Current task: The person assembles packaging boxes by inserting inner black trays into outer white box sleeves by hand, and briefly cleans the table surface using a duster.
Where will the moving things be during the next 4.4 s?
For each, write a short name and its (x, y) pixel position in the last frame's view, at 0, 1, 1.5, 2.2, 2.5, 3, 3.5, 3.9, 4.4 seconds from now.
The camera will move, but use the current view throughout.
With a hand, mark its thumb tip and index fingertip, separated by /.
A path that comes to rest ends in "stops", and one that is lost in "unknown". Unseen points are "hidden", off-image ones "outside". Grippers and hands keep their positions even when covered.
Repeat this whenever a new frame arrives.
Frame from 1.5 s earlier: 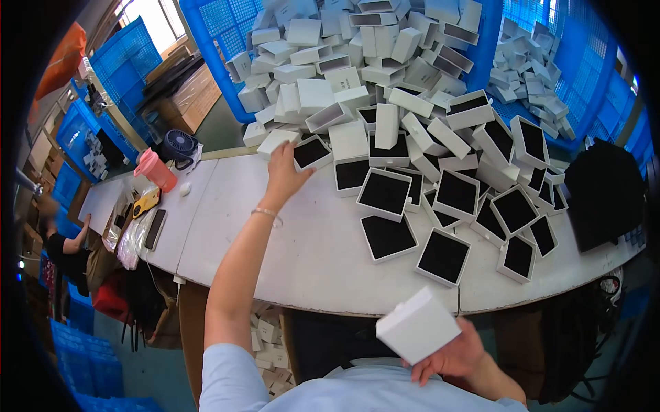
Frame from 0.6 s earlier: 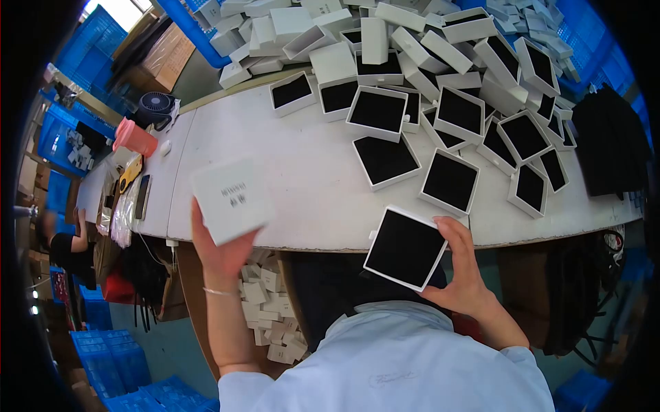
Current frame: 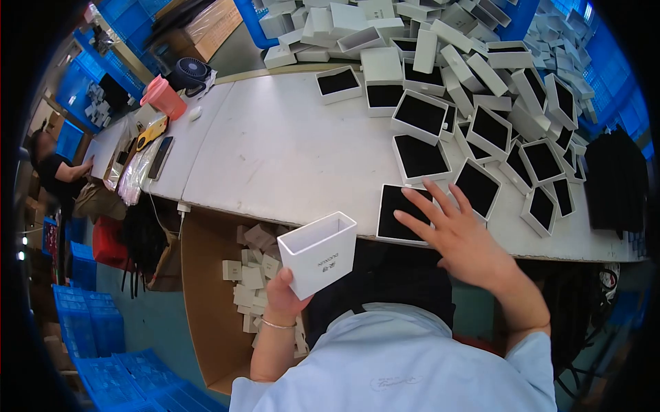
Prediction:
white tray with black insert: (406, 214) (363, 227) (370, 275) hidden hidden hidden hidden hidden hidden
white printed box sleeve: (319, 254) (331, 275) (340, 296) (251, 297) hidden hidden hidden hidden hidden
white tray with black insert: (420, 114) (420, 114) (420, 114) (419, 114) (449, 216) (432, 274) (460, 219) (434, 239) (445, 200)
white printed box sleeve: (360, 40) (360, 40) (360, 40) (360, 40) (360, 40) (361, 39) (347, 163) (338, 206) (347, 227)
left hand: (270, 261)/(305, 234) (290, 267)/(331, 253) (330, 283)/(362, 276) (256, 300)/(248, 274) (305, 201)/(308, 177) (351, 55)/(337, 33) (329, 147)/(327, 126) (354, 252)/(357, 239) (371, 264)/(366, 243)
right hand: (429, 260)/(405, 208) (401, 246)/(364, 198) (409, 313)/(366, 279) (425, 140)/(438, 90) (486, 205)/(430, 195) (468, 259)/(425, 259) (496, 279)/(474, 166) (452, 277)/(454, 167) (442, 256)/(485, 159)

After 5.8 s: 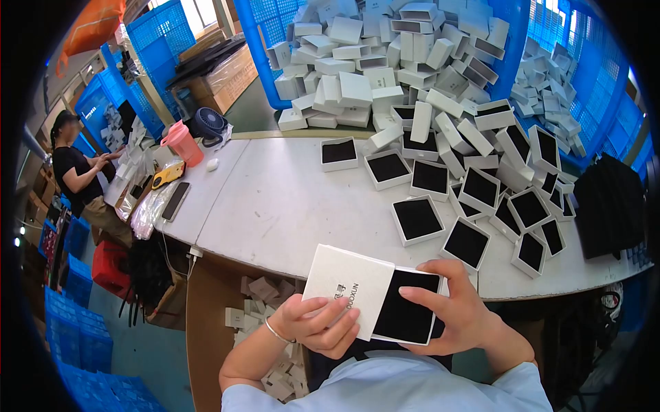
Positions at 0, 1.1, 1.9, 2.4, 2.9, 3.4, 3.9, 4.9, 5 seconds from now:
white tray with black insert: hidden (355, 201) (494, 264) (468, 311) (476, 291) (464, 298) (432, 300) (427, 288) (421, 298)
white printed box sleeve: (386, 136) (386, 136) (386, 136) (384, 131) (382, 126) (322, 236) (323, 237) (365, 308) (366, 310)
left hand: (349, 321)/(352, 327) (285, 289)/(286, 273) (408, 152)/(398, 138) (390, 143)/(382, 116) (379, 147)/(371, 111) (296, 256)/(322, 197) (340, 270)/(296, 214) (364, 337)/(348, 276) (365, 338)/(349, 275)
right hand: (407, 338)/(404, 287) (393, 223)/(386, 212) (522, 283)/(484, 250) (503, 322)/(462, 297) (504, 299)/(475, 283) (497, 306)/(460, 287) (466, 287)/(416, 297) (423, 313)/(453, 269) (420, 326)/(434, 285)

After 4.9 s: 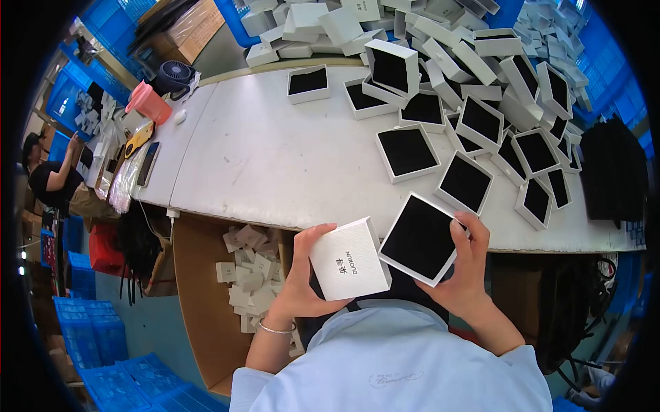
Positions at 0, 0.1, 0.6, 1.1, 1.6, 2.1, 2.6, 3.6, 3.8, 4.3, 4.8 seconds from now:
white tray with black insert: (421, 238) (414, 250) hidden hidden hidden hidden hidden hidden hidden hidden hidden
white printed box sleeve: (349, 260) (350, 262) (380, 286) hidden hidden hidden hidden hidden hidden hidden hidden
white tray with black insert: hidden hidden hidden hidden (453, 139) (391, 216) (417, 216) (446, 194) (432, 205) (440, 204) (432, 226)
white printed box sleeve: (341, 26) (341, 26) (341, 26) (341, 26) (341, 26) (341, 26) (341, 26) (342, 62) (361, 141) (370, 184) (362, 198)
left hand: (350, 294)/(324, 225) (350, 295)/(324, 224) (369, 324)/(361, 242) (247, 325)/(225, 278) (355, 241)/(352, 201) (368, 202)/(346, 178) (386, 229)/(391, 191) (316, 100)/(329, 78) (324, 175)/(337, 158) (350, 223)/(356, 201) (343, 240)/(349, 224)
right hand: (417, 267)/(453, 218) (414, 282)/(429, 236) (387, 341)/(396, 254) (491, 51)/(507, 23) (450, 187)/(467, 163) (402, 251)/(432, 184) (410, 248)/(451, 195) (433, 241)/(487, 162) (433, 256)/(469, 151) (426, 246)/(482, 169) (413, 263)/(485, 187)

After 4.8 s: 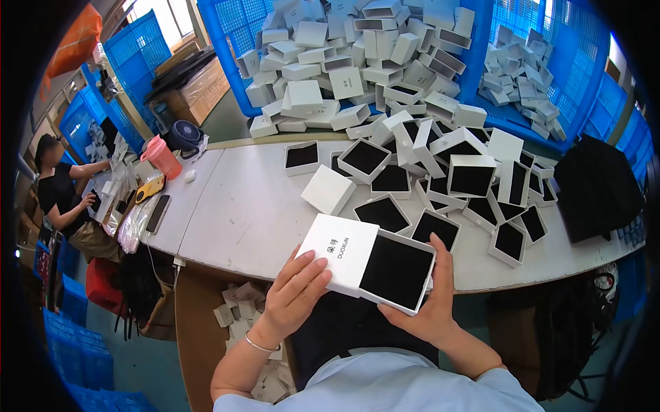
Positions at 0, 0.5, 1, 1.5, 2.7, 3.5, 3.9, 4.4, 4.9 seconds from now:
white printed box sleeve: (338, 252) (352, 278) (234, 296) hidden hidden hidden hidden hidden hidden
white tray with black insert: (328, 190) (328, 190) (328, 190) (305, 207) (320, 277) (422, 286) (414, 290) (436, 248) (415, 235)
white printed box sleeve: (302, 97) (302, 97) (302, 97) (302, 97) (302, 97) (302, 97) (306, 93) (329, 231) (352, 265)
left hand: (326, 286)/(329, 271) (348, 320)/(348, 304) (235, 325)/(229, 308) (279, 271)/(262, 251) (334, 302)/(305, 259) (312, 120)/(282, 103) (321, 106)/(288, 88) (305, 201)/(335, 210) (315, 248)/(336, 255)
right hand: (383, 302)/(436, 236) (385, 314)/(397, 239) (358, 261)/(362, 221) (315, 240)/(321, 177) (351, 331)/(359, 263) (431, 285)/(441, 252) (421, 298)/(428, 269) (451, 249)/(460, 214) (426, 233)/(437, 207)

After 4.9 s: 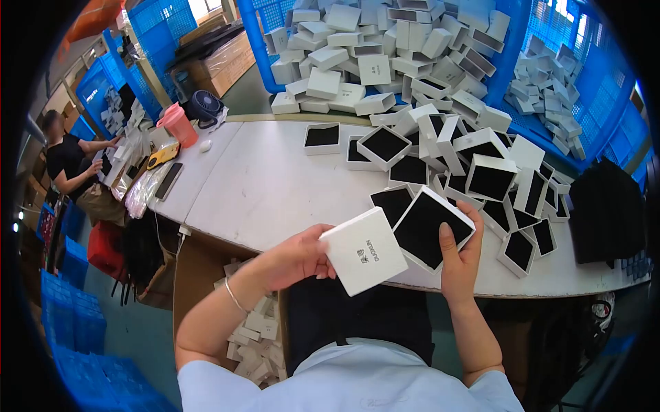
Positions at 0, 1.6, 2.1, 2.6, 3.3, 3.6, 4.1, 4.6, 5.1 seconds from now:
white tray with black insert: (431, 229) (392, 279) (395, 286) hidden hidden hidden hidden hidden hidden
white printed box sleeve: (363, 251) (342, 275) (340, 281) (283, 299) hidden hidden hidden hidden hidden
white tray with black insert: (392, 204) (392, 204) (392, 204) (392, 204) (393, 209) (394, 206) (393, 215) (398, 219) (385, 272)
white printed box sleeve: (324, 83) (324, 83) (324, 83) (324, 83) (324, 83) (324, 84) (291, 149) (328, 256) (303, 247)
left hand: (329, 229)/(348, 239) (324, 259)/(322, 230) (321, 267)/(319, 240) (265, 289)/(261, 262) (319, 136)/(311, 130) (323, 85)/(310, 92) (281, 173)/(270, 148) (313, 285)/(314, 284) (305, 273)/(301, 254)
right hand: (443, 227)/(456, 203) (404, 260)/(412, 237) (432, 273)/(411, 243) (363, 281)/(355, 237) (382, 242)/(399, 189) (374, 228)/(404, 191) (401, 200)/(398, 187) (415, 213)/(415, 198) (413, 275)/(391, 230)

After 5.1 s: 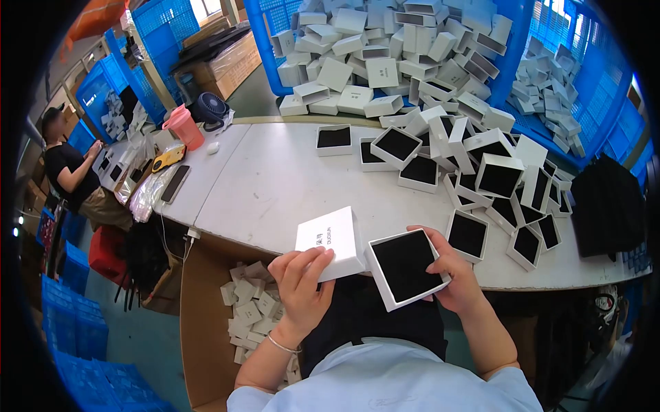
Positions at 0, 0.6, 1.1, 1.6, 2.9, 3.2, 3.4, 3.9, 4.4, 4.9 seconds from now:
white printed box sleeve: (330, 245) (360, 269) (287, 276) hidden hidden hidden hidden hidden hidden hidden
white tray with black insert: (498, 176) (498, 176) (498, 176) (498, 177) hidden hidden (426, 330) (442, 308) (414, 260) (405, 267)
white printed box sleeve: (311, 92) (311, 92) (311, 92) (311, 92) hidden hidden (349, 330) (339, 301) (367, 283) (367, 281)
left hand: (328, 272)/(328, 252) (362, 301)/(376, 300) (283, 313)/(282, 317) (295, 218)/(291, 206) unknown
right hand: (437, 268)/(413, 227) (429, 253)/(413, 225) (460, 214)/(484, 178) (512, 186)/(517, 157) unknown

